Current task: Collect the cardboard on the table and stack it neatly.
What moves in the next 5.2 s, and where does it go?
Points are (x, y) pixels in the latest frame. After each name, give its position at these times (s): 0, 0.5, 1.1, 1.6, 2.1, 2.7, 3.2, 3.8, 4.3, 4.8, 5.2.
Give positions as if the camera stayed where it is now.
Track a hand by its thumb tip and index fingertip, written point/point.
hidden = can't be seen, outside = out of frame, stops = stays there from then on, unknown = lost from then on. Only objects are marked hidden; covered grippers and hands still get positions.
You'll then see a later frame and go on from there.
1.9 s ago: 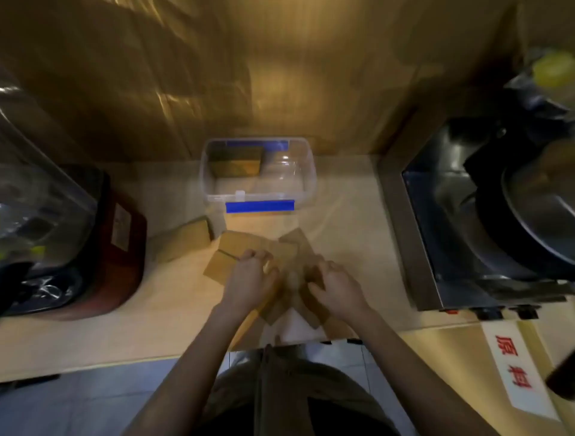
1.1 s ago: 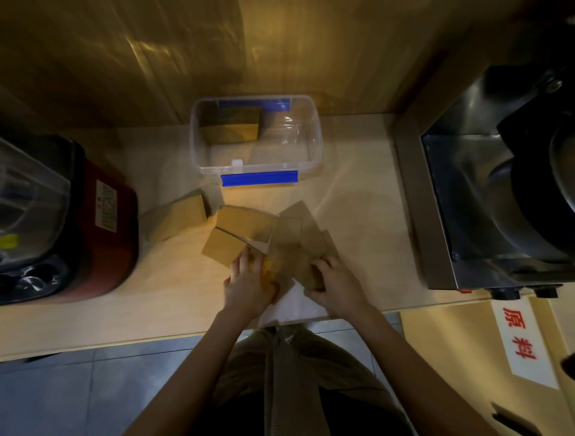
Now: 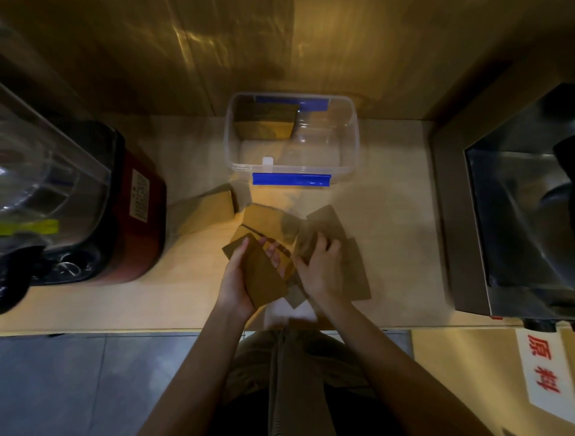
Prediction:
brown cardboard piece: (257, 271) (267, 271) (268, 269) (274, 271) (277, 279) (294, 278) (284, 302) (251, 304) (234, 310) (222, 307) (227, 302)
brown cardboard piece: (306, 243) (312, 240) (322, 233) (328, 230) (328, 229) (299, 277) hidden hidden hidden hidden hidden
brown cardboard piece: (354, 270) (354, 270) (354, 270) (354, 270) (354, 270) (354, 270) (354, 265) (340, 264) (253, 254) stops
left hand: (254, 239)/(271, 237) (268, 241)/(283, 241) (270, 240)/(284, 239) (280, 244)/(292, 243) (277, 246)/(293, 250) (300, 255)/(315, 252) (293, 271)/(300, 273) (250, 273)/(263, 275) (227, 279)/(247, 276) (214, 278)/(234, 275) (216, 273)/(238, 270)
right hand: (295, 252)/(316, 235) (297, 255)/(319, 238) (303, 245)/(328, 235) (321, 254)/(339, 234) (322, 248)/(346, 227) (288, 303)/(304, 267) (336, 282)/(337, 274) (334, 280)/(351, 258) (256, 274)/(264, 246) (252, 270)/(265, 247) (254, 273)/(268, 243)

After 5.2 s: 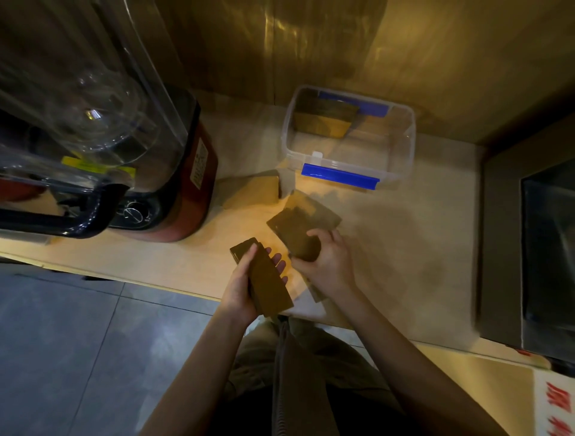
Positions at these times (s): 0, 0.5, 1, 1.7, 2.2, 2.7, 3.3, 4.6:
brown cardboard piece: (263, 278) (281, 268) (280, 288) (271, 275) (270, 263) (278, 261) (305, 247) (333, 239)
brown cardboard piece: (297, 236) (286, 268) hidden hidden hidden hidden hidden hidden
brown cardboard piece: (314, 288) (314, 288) (307, 260) (311, 233) (306, 219) (311, 221) (301, 246) hidden
left hand: (258, 248)/(276, 251) (285, 250)/(297, 245) (281, 258)/(289, 258) (270, 246)/(280, 244) (270, 235)/(280, 236) (278, 233)/(288, 234) (304, 221)/(320, 225) (349, 246)/(344, 212)
right hand: (291, 257)/(308, 231) (278, 295)/(292, 263) (313, 275)/(308, 272) (314, 258)/(323, 233) (311, 236)/(320, 210) (318, 245)/(328, 219) (308, 275)/(311, 246) (347, 274)/(342, 254)

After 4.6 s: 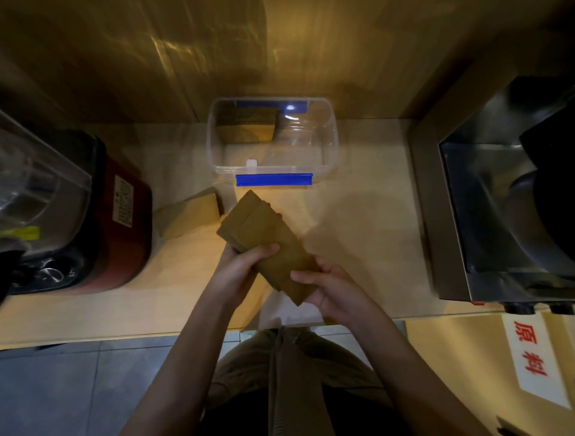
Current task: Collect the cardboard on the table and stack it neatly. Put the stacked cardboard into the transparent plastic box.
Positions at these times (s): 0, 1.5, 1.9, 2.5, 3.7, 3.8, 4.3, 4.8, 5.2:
brown cardboard piece: (268, 245) (291, 248) (289, 250) (226, 230) (184, 212) (184, 214) (201, 223) (255, 245) (268, 254)
small stack of brown cardboard: (189, 215) (189, 215) (189, 215) (189, 215) (182, 205) (182, 206) (200, 215) (256, 237) (268, 246)
left hand: (280, 250)/(273, 216) (275, 256)/(262, 231) (265, 257)/(258, 238) (196, 247)/(199, 238) (171, 217)/(159, 227) (176, 220)/(165, 227) (193, 233)/(180, 222) (246, 265)/(227, 230) (260, 274)/(238, 225)
right hand: (290, 276)/(285, 257) (309, 258)/(321, 231) (311, 255)/(321, 232) (254, 225)/(252, 216) (199, 204)/(198, 195) (200, 205)/(197, 197) (218, 218)/(218, 211) (271, 260)/(272, 231) (278, 269)/(292, 229)

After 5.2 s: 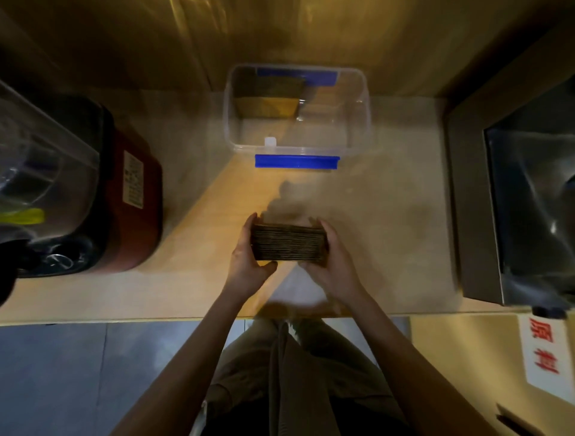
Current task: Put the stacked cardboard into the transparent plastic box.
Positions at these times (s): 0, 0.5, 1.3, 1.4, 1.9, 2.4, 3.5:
brown cardboard piece: (287, 243) (286, 240) (289, 217) (288, 195) (275, 110) (273, 116) (270, 113)
left hand: (279, 263)/(256, 211) (276, 258)/(252, 212) (262, 232)/(258, 208) (259, 216)/(254, 190) (247, 123)/(244, 81) (243, 126)/(238, 104) (252, 126)/(233, 84)
right hand: (298, 260)/(314, 217) (299, 255)/(321, 212) (307, 233)/(311, 206) (308, 214)/(311, 185) (293, 130)/(299, 99) (284, 131)/(290, 106) (305, 77)/(293, 99)

